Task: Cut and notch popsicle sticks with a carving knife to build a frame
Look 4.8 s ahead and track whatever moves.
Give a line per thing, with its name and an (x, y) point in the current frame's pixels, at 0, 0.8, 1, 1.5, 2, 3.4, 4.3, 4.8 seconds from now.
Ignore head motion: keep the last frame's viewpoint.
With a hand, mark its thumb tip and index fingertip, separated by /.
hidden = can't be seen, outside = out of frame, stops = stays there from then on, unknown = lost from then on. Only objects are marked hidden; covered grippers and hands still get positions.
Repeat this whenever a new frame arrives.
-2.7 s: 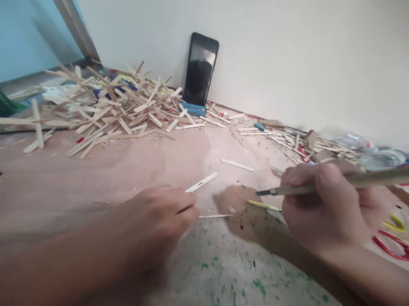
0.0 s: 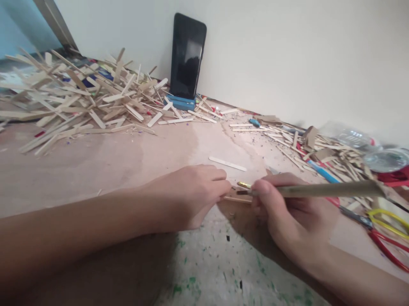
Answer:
wooden-handled carving knife: (304, 191) (283, 190) (284, 190) (293, 190) (299, 195) (289, 189) (296, 196) (301, 180)
left hand: (213, 196)/(214, 206) (214, 195)/(213, 206) (214, 195)/(213, 207) (216, 194)/(214, 206) (215, 194)/(214, 206) (215, 195)/(213, 204) (215, 194)/(213, 205) (223, 201)/(213, 213)
right hand: (250, 178)/(249, 194) (242, 181)/(242, 195) (242, 180)/(242, 195) (242, 179)/(242, 194) (243, 179)/(242, 194) (241, 180)/(241, 194) (242, 180)/(241, 196) (247, 176)/(260, 180)

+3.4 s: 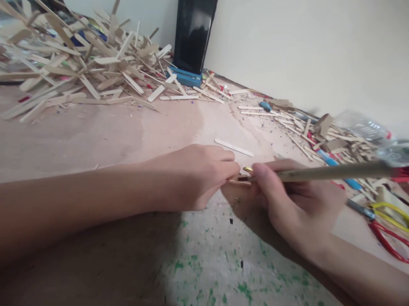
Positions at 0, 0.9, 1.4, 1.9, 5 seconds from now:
wooden-handled carving knife: (310, 174) (319, 182) (325, 166) (338, 169) hidden
pale wooden popsicle stick: (235, 182) (236, 183) (241, 191) (242, 191) (237, 208)
left hand: (220, 179)/(219, 188) (220, 178)/(219, 189) (230, 185)/(218, 197) (229, 187)/(223, 199) (218, 189)/(212, 211)
right hand: (253, 164)/(251, 179) (255, 164)/(251, 180) (259, 160)/(274, 164) (284, 155)/(283, 172) unknown

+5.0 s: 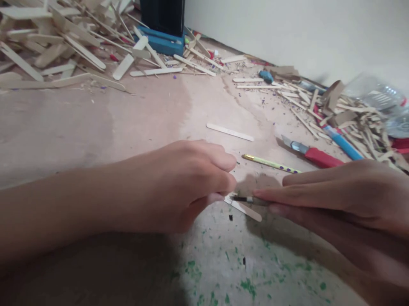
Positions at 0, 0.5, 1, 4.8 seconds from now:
pale wooden popsicle stick: (236, 205) (237, 205) (237, 205) (210, 291)
left hand: (214, 185)/(208, 210) (211, 187)/(208, 211) (217, 183)/(213, 207) (214, 297)/(220, 258)

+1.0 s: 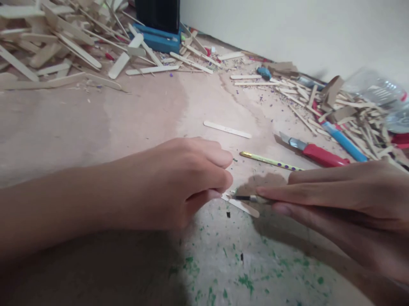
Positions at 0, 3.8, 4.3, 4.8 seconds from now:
wooden-handled carving knife: (272, 201) hidden hidden (237, 292)
pale wooden popsicle stick: (235, 202) (208, 287) (210, 277) (211, 275)
left hand: (214, 181)/(210, 204) (212, 293)/(218, 254) (208, 290)/(217, 248) (210, 295)/(219, 248)

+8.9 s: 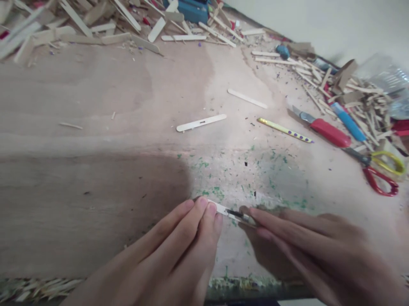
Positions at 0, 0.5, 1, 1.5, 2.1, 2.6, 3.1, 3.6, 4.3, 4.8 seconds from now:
wooden-handled carving knife: (252, 221) (258, 222) (251, 221) (253, 223) (255, 221) (276, 224) (277, 218) (255, 213) (256, 212) (261, 212)
pale wooden popsicle stick: (227, 212) (226, 211) (225, 211) (226, 213) (225, 212) (231, 207) (228, 202) (222, 200) stops
left hand: (201, 269)/(216, 234) (215, 275)/(217, 233) (226, 291)/(218, 230) (228, 294)/(220, 229) (223, 291)/(218, 229) (196, 272)/(215, 236) (222, 265)/(223, 226) (201, 256)/(215, 229) (200, 255)/(221, 223) (194, 254)/(220, 224)
right hand: (263, 231)/(236, 220) (257, 220)/(256, 251) (265, 232)/(244, 235) (263, 232)/(236, 221) (261, 225)/(236, 218) (274, 224)/(257, 241) (279, 218)/(251, 216) (278, 231)/(245, 217) (280, 232)/(250, 212) (265, 215)/(251, 241)

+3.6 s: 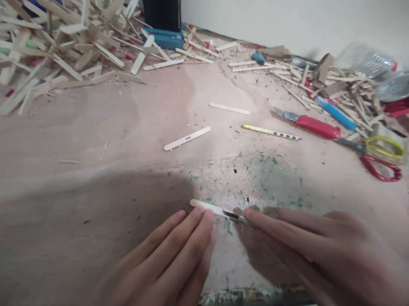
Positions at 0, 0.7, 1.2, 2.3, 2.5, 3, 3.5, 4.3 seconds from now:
left hand: (198, 270)/(212, 240) (196, 270)/(216, 233) (191, 269)/(215, 235) (221, 300)/(217, 234) outside/(216, 240) outside/(219, 228) outside/(219, 228) outside/(215, 232)
right hand: (267, 237)/(239, 224) (270, 237)/(241, 219) (253, 222)/(246, 249) (265, 231)/(237, 220) (268, 231)/(240, 225) (248, 225)/(256, 259) (253, 232)/(240, 239) (278, 268)/(248, 221)

